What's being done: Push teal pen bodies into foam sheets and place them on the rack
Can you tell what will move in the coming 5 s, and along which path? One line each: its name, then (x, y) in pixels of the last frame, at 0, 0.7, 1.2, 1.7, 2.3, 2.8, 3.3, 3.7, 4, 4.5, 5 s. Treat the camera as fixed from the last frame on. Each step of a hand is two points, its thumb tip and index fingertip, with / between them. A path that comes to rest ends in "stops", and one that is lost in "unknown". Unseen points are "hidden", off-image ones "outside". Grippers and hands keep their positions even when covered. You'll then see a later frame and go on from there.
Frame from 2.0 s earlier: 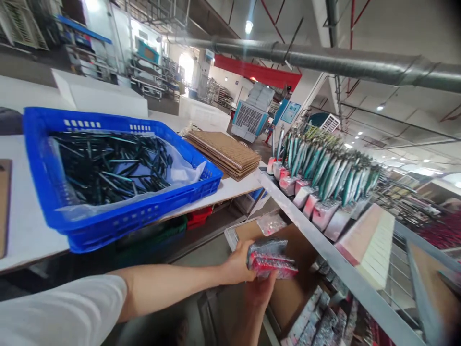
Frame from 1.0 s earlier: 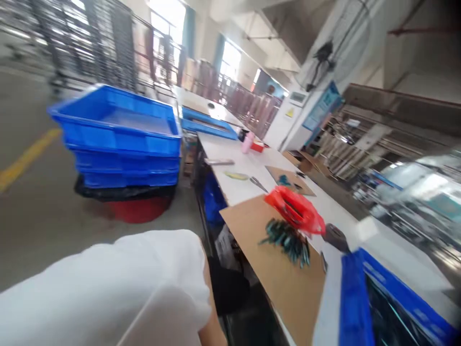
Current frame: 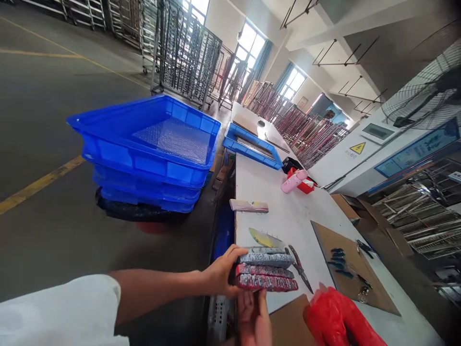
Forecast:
pink and silver foam block: (267, 283) (271, 280) (272, 277) (286, 321) outside outside outside outside outside outside outside
left hand: (239, 290)/(249, 253) (236, 288)/(245, 259) (242, 273)/(243, 261) (247, 333)/(261, 334) outside outside outside outside outside outside outside
right hand: (266, 289)/(252, 282) (263, 301)/(264, 293) (254, 288)/(262, 273) (273, 319)/(270, 304) outside outside unknown

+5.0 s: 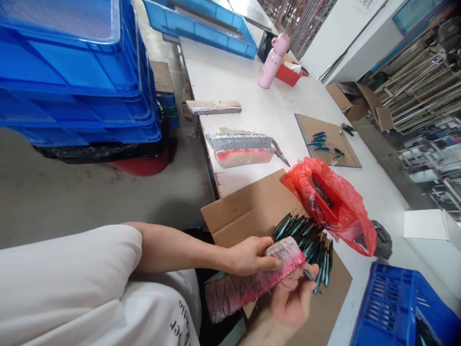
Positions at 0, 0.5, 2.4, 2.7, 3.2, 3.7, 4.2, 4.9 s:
teal pen body: (311, 280) (316, 287) (330, 286) (331, 279) (330, 278) (330, 283) (328, 289) (327, 291)
teal pen body: hidden hidden hidden (319, 318) (320, 309) (320, 299) (314, 296) (313, 296)
left hand: (282, 266)/(272, 260) (282, 267)/(271, 261) (280, 251)/(275, 252) (280, 246)/(277, 248) (281, 247)/(276, 250) (282, 252)/(277, 254) (284, 260)/(277, 258) (285, 261)/(277, 258)

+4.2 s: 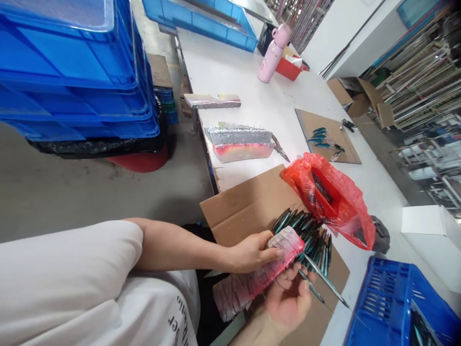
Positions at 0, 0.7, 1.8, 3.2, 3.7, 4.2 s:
pink and silver foam block: (259, 273) (259, 274) (258, 274) (249, 272) (239, 241) (246, 279)
teal pen body: (326, 280) (325, 281) (322, 276) (331, 271) (293, 199) (324, 256)
teal pen body: (312, 287) (311, 288) (319, 296) (325, 286) (281, 199) (320, 268)
left hand: (283, 253)/(276, 251) (283, 254)/(276, 252) (284, 254)/(276, 252) (276, 235)/(279, 249) (267, 236)/(276, 242) (276, 236)/(281, 255)
right hand: (304, 281)/(310, 268) (303, 282)/(310, 273) (299, 277)/(308, 274) (292, 269)/(298, 257) (283, 264)/(287, 252) unknown

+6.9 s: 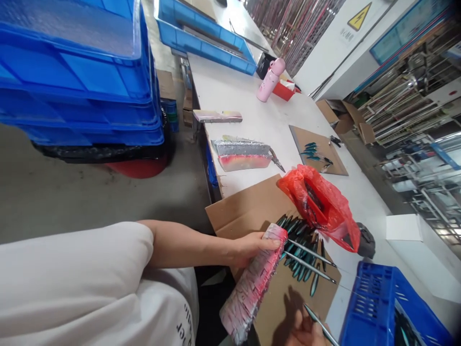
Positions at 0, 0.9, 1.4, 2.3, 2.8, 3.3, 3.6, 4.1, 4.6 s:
pink and silver foam block: (254, 283) (255, 278) stops
teal pen body: (312, 253) (310, 259) (310, 259) (309, 259) (307, 243) (306, 241) (308, 244) stops
teal pen body: (311, 267) (308, 274) (308, 274) (307, 273) (306, 255) (306, 254) (308, 257) stops
teal pen body: hidden (297, 291) (298, 293) (303, 291) (303, 272) (305, 271) (305, 273) (305, 277) (304, 277)
teal pen body: hidden hidden hidden hidden hidden hidden (311, 318) (303, 296) (300, 293)

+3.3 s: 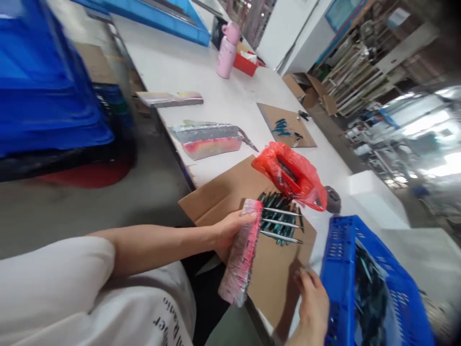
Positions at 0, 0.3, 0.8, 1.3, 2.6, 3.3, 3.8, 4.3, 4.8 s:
teal pen body: (281, 223) (282, 225) (282, 227) (281, 228) (282, 229) stops
teal pen body: hidden (291, 273) (282, 258) (280, 256) (285, 262) (282, 259) (276, 256) stops
right hand: (304, 274)/(300, 271) (283, 271)/(287, 265) (274, 254)/(277, 248) (272, 254)/(275, 247) (271, 256)/(276, 249) (271, 257)/(272, 251) stops

